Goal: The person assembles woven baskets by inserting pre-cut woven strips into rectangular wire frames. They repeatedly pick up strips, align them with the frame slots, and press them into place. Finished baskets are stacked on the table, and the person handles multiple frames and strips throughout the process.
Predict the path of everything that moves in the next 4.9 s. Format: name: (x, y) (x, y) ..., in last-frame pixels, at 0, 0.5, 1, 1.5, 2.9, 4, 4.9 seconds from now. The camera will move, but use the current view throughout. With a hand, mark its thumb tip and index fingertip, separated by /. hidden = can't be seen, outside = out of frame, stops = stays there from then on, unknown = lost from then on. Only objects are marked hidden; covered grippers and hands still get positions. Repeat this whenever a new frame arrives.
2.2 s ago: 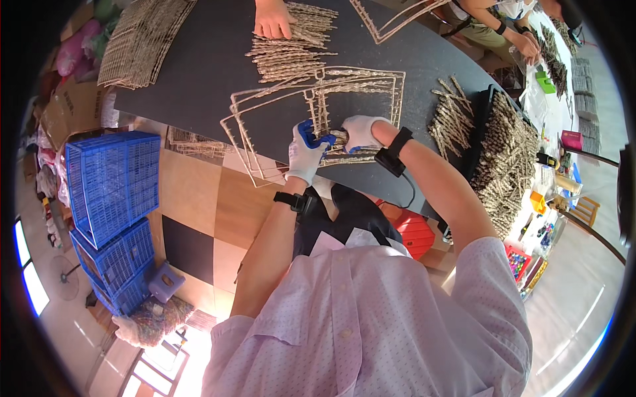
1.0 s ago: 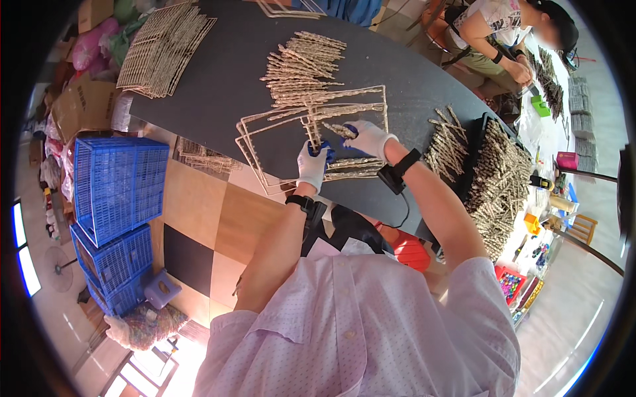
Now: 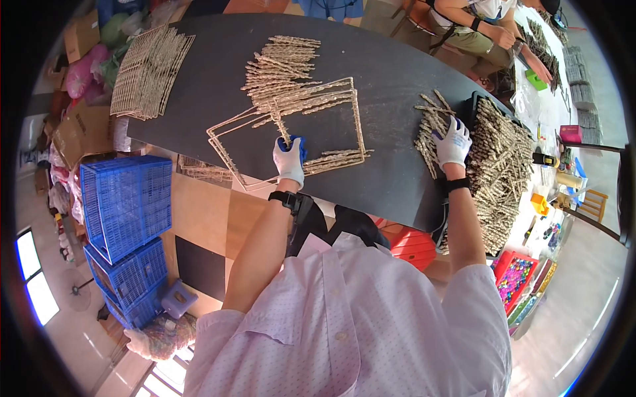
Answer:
bunch of empty beige rectangular frames: (288, 134) (303, 133) (285, 132) (288, 133) (305, 141) (270, 138) (256, 126)
left hand: (300, 137)/(295, 139) (314, 141)/(311, 138) (300, 137)/(295, 136) (299, 131)/(291, 131) (309, 138)/(305, 129) (273, 139)/(262, 136) (270, 136)/(256, 132)
right hand: (436, 132)/(452, 117) (320, 171)/(321, 156) (320, 141)/(313, 124) (367, 154)/(360, 171) (326, 167)/(320, 171) (420, 163)/(425, 147) (314, 113)/(307, 98)

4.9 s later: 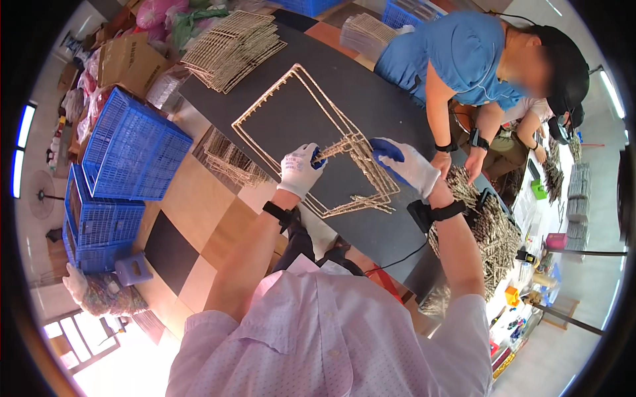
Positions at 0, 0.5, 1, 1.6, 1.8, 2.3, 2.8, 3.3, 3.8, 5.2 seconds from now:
bunch of empty beige rectangular frames: (318, 147) (321, 140) (322, 142) (330, 146) (326, 138) (336, 140) (337, 138) (343, 144) (326, 138) (248, 171)
few twisted beige strips: hidden hidden hidden (378, 163) (379, 157) (391, 161) (394, 152) (384, 161) (387, 157) (446, 215)
left hand: (326, 161)/(316, 152) (331, 156)/(323, 146) (334, 158)/(325, 149) (332, 158)/(323, 151) (330, 148)/(320, 141) (339, 148)/(333, 139) (338, 143)/(335, 137) (343, 154)/(344, 143) (329, 150)/(331, 140) (244, 170)/(244, 170)
right hand: (379, 158)/(375, 145) (377, 156)/(377, 145) (377, 155)/(381, 141) (384, 175)/(379, 164) (383, 170)/(383, 156) (386, 164)/(358, 168) (376, 160)/(361, 165) (374, 176)/(351, 177) (366, 171)/(359, 170) (442, 217)/(453, 207)

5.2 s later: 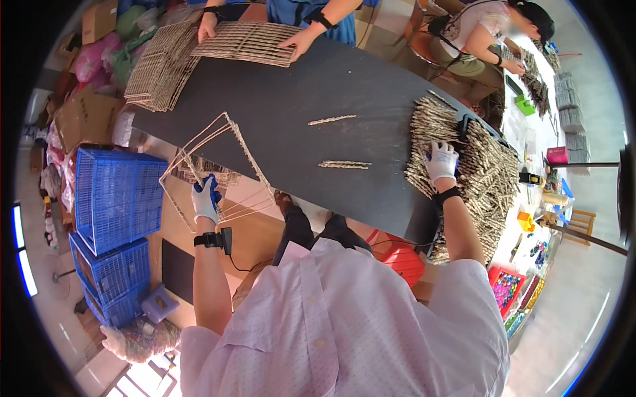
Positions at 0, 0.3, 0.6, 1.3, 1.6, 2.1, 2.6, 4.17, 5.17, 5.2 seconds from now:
bunch of empty beige rectangular frames: (214, 177) (210, 192) (202, 203) (204, 203) (201, 207) (195, 219) (215, 238) (205, 166) (199, 165) (199, 165)
single twisted beige strip: (332, 120) (332, 120) (324, 122) (409, 186) (408, 187) (408, 187) hidden hidden hidden hidden
pair of twisted beige strips: (345, 165) (345, 165) (325, 146) (405, 190) stops
left hand: (209, 177)/(210, 177) (209, 193)/(209, 194) (199, 206)/(198, 205) (195, 205)/(193, 203) (193, 209)/(193, 208) (186, 224)/(189, 221) (199, 230)/(201, 230) (170, 150)/(163, 148) (157, 103)/(158, 103) (156, 102)/(156, 102)
right hand: (426, 156)/(434, 143) (377, 161)/(380, 142) (332, 152)/(327, 123) (409, 197)/(408, 185) (414, 184)/(421, 165) (425, 152)/(433, 142) (439, 152)/(448, 142) (291, 160)/(295, 148) (182, 76)/(183, 79) (183, 75)/(184, 77)

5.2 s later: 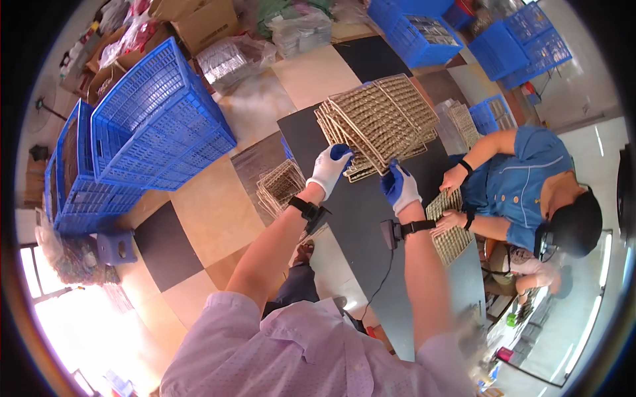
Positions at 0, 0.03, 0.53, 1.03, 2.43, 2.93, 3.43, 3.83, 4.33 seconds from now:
stack of beige frames filled with strips: (383, 121) (384, 122) (387, 122) (397, 123) (392, 277) (390, 295) stops
left hand: (348, 154)/(343, 147) (349, 151)/(343, 144) (351, 111)/(335, 107) (390, 111)/(379, 105) (372, 267)/(377, 236) (383, 271)/(382, 248) (396, 302)/(405, 285) (396, 298)/(406, 282) (394, 297)/(403, 282)
right hand: (393, 162)/(391, 165) (395, 163)/(393, 166) (393, 171)/(392, 171) (388, 173)/(384, 173) (417, 303)/(427, 294) (413, 319)/(420, 313) (420, 316)/(415, 315) (429, 302)/(425, 302) (430, 305)/(426, 304)

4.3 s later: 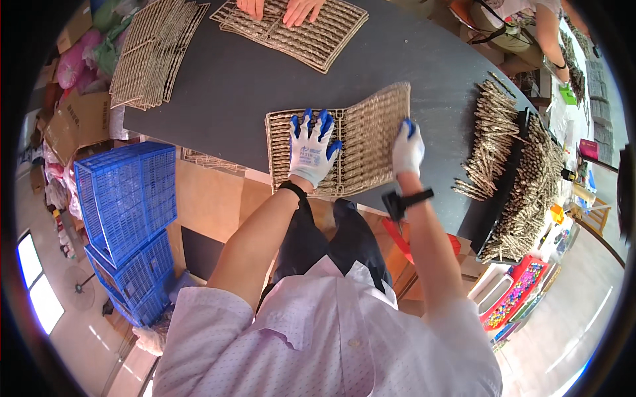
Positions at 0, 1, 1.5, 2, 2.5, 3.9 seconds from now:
stack of beige frames filled with strips: (339, 151) (331, 138) (338, 135) (341, 135) stops
left hand: (336, 146)/(330, 122) (324, 128)/(311, 107) (331, 129)/(320, 106) (338, 132)/(326, 109) (290, 152)/(281, 150) (295, 152)/(284, 141)
right hand: (405, 122)/(406, 124) (397, 141)/(403, 138) (395, 94)/(401, 96) (356, 137)/(354, 103) (359, 138)/(361, 110) (362, 142)/(345, 98)

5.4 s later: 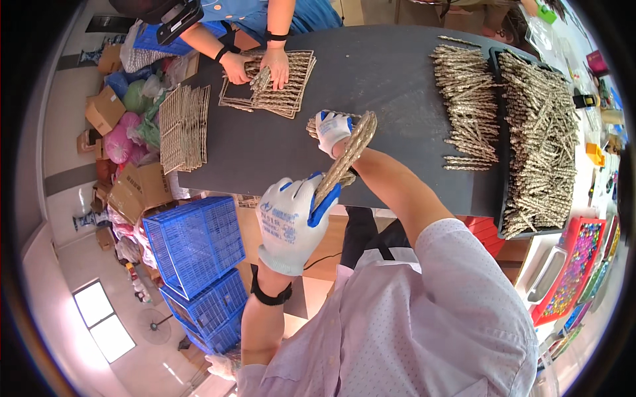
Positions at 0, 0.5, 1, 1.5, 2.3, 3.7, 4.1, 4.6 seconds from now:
stack of beige frames filled with strips: (346, 159) (344, 158) (316, 181) (337, 164) (332, 156) (343, 154) (323, 152) (332, 154)
handful of twisted beige strips: (323, 126) (317, 133) (327, 107) (331, 114) (458, 134) (469, 146) stops
left hand: (331, 194)/(322, 182) (317, 195)/(309, 180) (277, 210)/(269, 206) (283, 188)/(278, 178) (282, 181)/(272, 171) (269, 187)/(264, 171) (265, 182)/(264, 173) (261, 193)/(253, 176)
right hand: (322, 141)/(325, 117) (315, 136)/(323, 117) (324, 120)/(333, 106) (326, 127)/(325, 122) (456, 147)/(452, 114) (361, 198)/(353, 191) (364, 188)/(356, 169) (353, 188)/(350, 177)

